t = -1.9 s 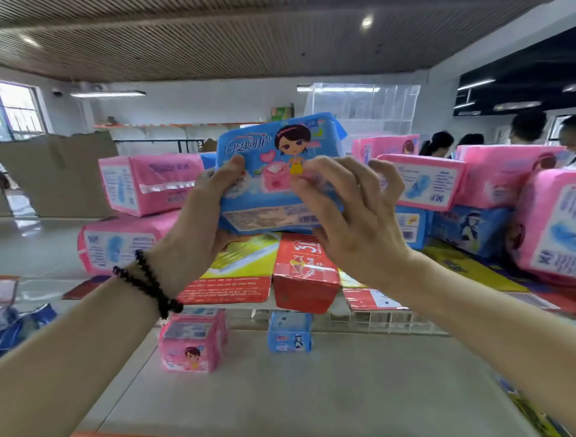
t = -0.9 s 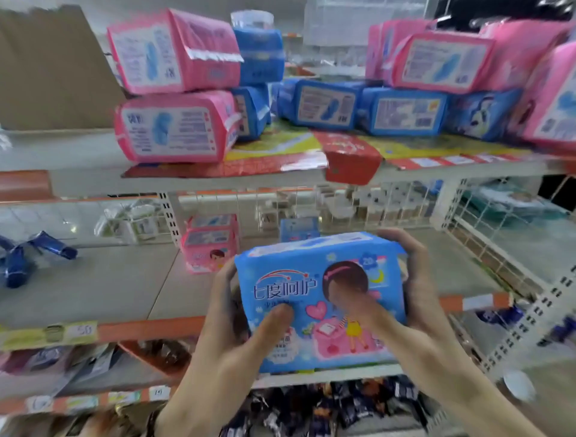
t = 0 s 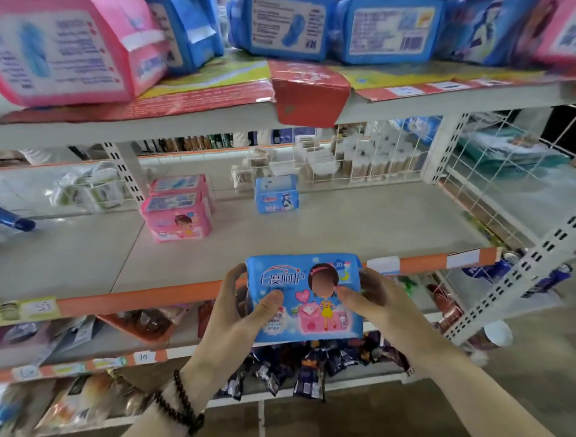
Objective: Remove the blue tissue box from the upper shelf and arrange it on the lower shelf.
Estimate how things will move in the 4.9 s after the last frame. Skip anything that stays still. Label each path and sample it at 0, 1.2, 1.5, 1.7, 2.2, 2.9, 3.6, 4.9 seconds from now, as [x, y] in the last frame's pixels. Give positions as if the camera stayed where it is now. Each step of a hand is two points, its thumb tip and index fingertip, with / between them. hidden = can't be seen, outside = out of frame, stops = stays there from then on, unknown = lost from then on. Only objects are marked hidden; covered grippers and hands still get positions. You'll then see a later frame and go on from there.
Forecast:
blue tissue pack with cartoon girl: [304, 297] [374, 197] [370, 180] [374, 182] [370, 176] stops
left hand: [278, 300]/[264, 266] [358, 197]/[349, 186] [355, 186]/[338, 170] [353, 190]/[346, 178] [352, 185]/[345, 174] [353, 192]/[335, 179] [384, 211]/[370, 184] [400, 161]/[363, 97]
right hand: [337, 291]/[331, 277] [389, 195]/[387, 193] [387, 184]/[384, 180] [390, 193]/[388, 186] [384, 184]/[383, 179] [384, 182]/[393, 176] [398, 202]/[407, 173] [450, 142]/[433, 66]

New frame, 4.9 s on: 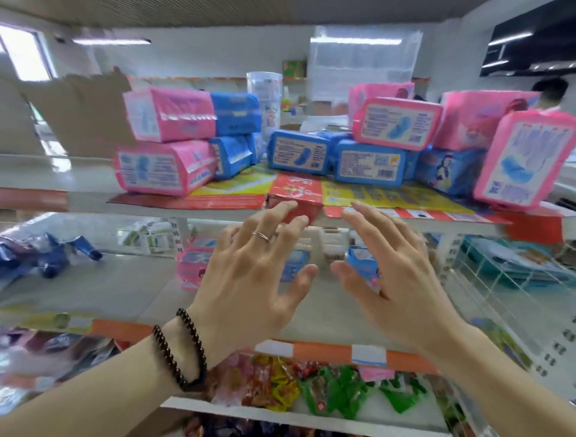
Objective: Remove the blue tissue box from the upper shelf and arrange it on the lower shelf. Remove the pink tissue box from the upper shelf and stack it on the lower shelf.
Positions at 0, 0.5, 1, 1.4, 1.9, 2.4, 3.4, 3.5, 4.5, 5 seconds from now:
pink tissue pack with cartoon girl: [397, 123] [397, 123] [397, 123] [393, 122] [387, 119] [305, 128] [290, 278] [295, 311] [188, 310] [166, 315]
left hand: [312, 265]/[302, 222] [205, 209]/[205, 170] [302, 162]/[300, 132] [337, 147]/[328, 119] [319, 142]/[315, 122] [278, 115]/[291, 128] [240, 269]/[263, 242] [269, 304]/[274, 279] [164, 307]/[174, 302] [150, 313]/[165, 311]
right hand: [336, 260]/[343, 211] [236, 221]/[253, 175] [348, 158]/[367, 95] [400, 152]/[397, 86] [407, 142]/[403, 92] [347, 146]/[327, 106] [304, 272]/[333, 211] [311, 329]/[335, 234] [205, 309]/[206, 308] [180, 323]/[184, 324]

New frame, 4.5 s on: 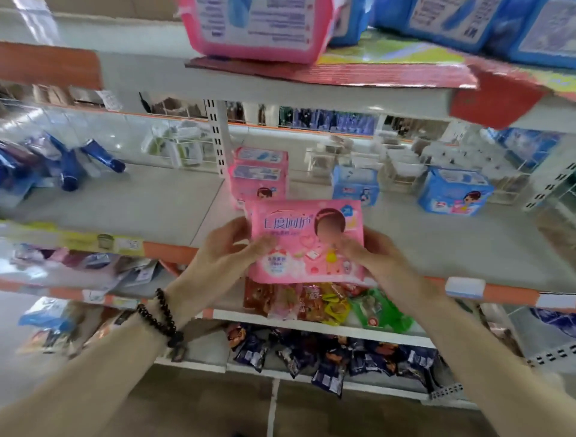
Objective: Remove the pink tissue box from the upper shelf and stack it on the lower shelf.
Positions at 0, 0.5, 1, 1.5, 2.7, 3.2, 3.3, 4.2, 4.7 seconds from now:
pink tissue pack with cartoon girl: [306, 241] [248, 241] [249, 215] [253, 206] stops
left hand: [277, 238]/[275, 229] [237, 241]/[245, 237] [239, 229]/[234, 208] [239, 220]/[232, 197] [235, 218]/[226, 201] [232, 221]/[215, 199] [224, 221]/[209, 203] [280, 269]/[267, 232] [506, 277]/[465, 215]
right hand: [340, 243]/[330, 239] [269, 251]/[272, 252] [257, 227]/[265, 204] [263, 221]/[271, 200] [262, 217]/[270, 198] [259, 218]/[294, 196] [265, 221]/[299, 195] [304, 267]/[324, 219] [534, 296]/[561, 213]

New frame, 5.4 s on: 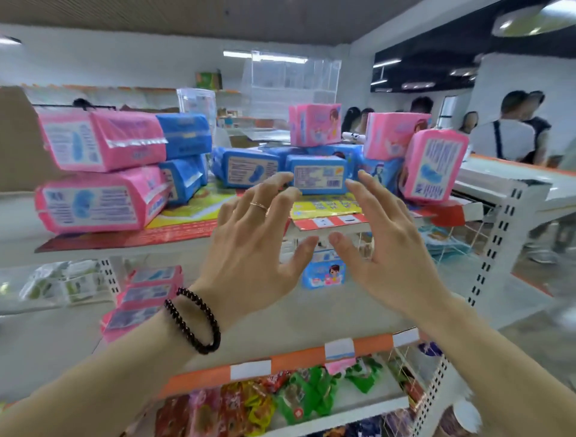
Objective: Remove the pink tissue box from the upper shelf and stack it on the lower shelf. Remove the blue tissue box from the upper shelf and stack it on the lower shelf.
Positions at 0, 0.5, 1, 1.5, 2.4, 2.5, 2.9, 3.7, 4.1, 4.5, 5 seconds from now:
blue tissue pack with cartoon girl: [317, 175] [317, 175] [317, 175] [317, 175] [314, 154] [305, 172] [270, 243] [200, 386] [178, 400] [210, 384] [265, 356]
left hand: [312, 236]/[292, 197] [281, 229]/[266, 192] [300, 199]/[287, 168] [309, 186]/[307, 150] [297, 153]/[275, 145] unknown
right hand: [334, 232]/[348, 181] [308, 220]/[326, 173] [325, 186]/[332, 142] [321, 181]/[325, 154] [314, 188]/[334, 129] unknown

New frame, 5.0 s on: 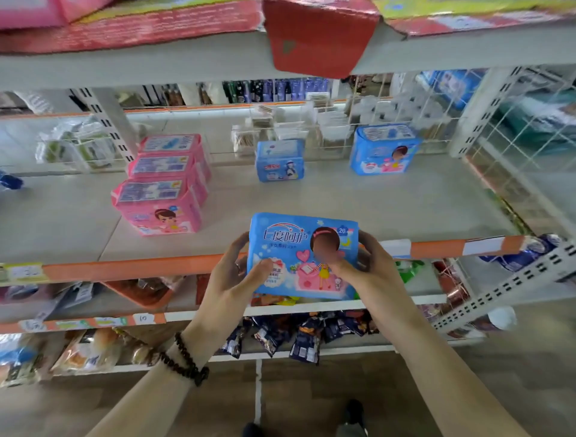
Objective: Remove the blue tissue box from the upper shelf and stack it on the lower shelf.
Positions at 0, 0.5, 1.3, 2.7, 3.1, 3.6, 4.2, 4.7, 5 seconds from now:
blue tissue pack with cartoon girl: [302, 256] [380, 231] [407, 191] [390, 166] [389, 165] [391, 166] [393, 166] [395, 164] [398, 166]
left hand: [273, 264]/[266, 235] [369, 232]/[337, 216] [390, 192]/[380, 178] [375, 176]/[367, 167] [374, 176]/[364, 168] [377, 175]/[366, 164] [388, 172]/[367, 170] [388, 176]/[363, 171] [401, 175]/[375, 151]
right hand: [326, 256]/[337, 230] [419, 226]/[419, 209] [438, 192]/[433, 183] [415, 170]/[412, 155] [413, 170]/[412, 156] [415, 171]/[415, 156] [410, 172]/[412, 166] [412, 172]/[422, 161] [426, 181]/[447, 147]

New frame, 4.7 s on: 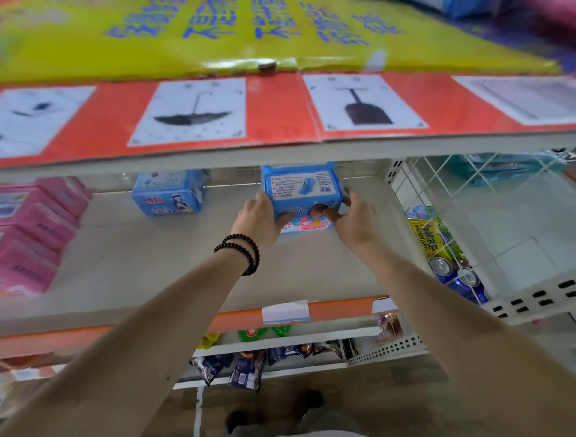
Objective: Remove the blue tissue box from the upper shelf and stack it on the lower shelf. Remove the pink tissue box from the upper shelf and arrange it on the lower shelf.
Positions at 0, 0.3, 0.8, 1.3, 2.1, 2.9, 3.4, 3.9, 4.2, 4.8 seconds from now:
left hand: [291, 214]/[266, 205] [292, 223]/[265, 190] [300, 271]/[290, 227] [324, 317]/[307, 250] unknown
right hand: [320, 210]/[336, 194] [325, 229]/[351, 186] [323, 274]/[349, 226] [354, 320]/[384, 256] unknown

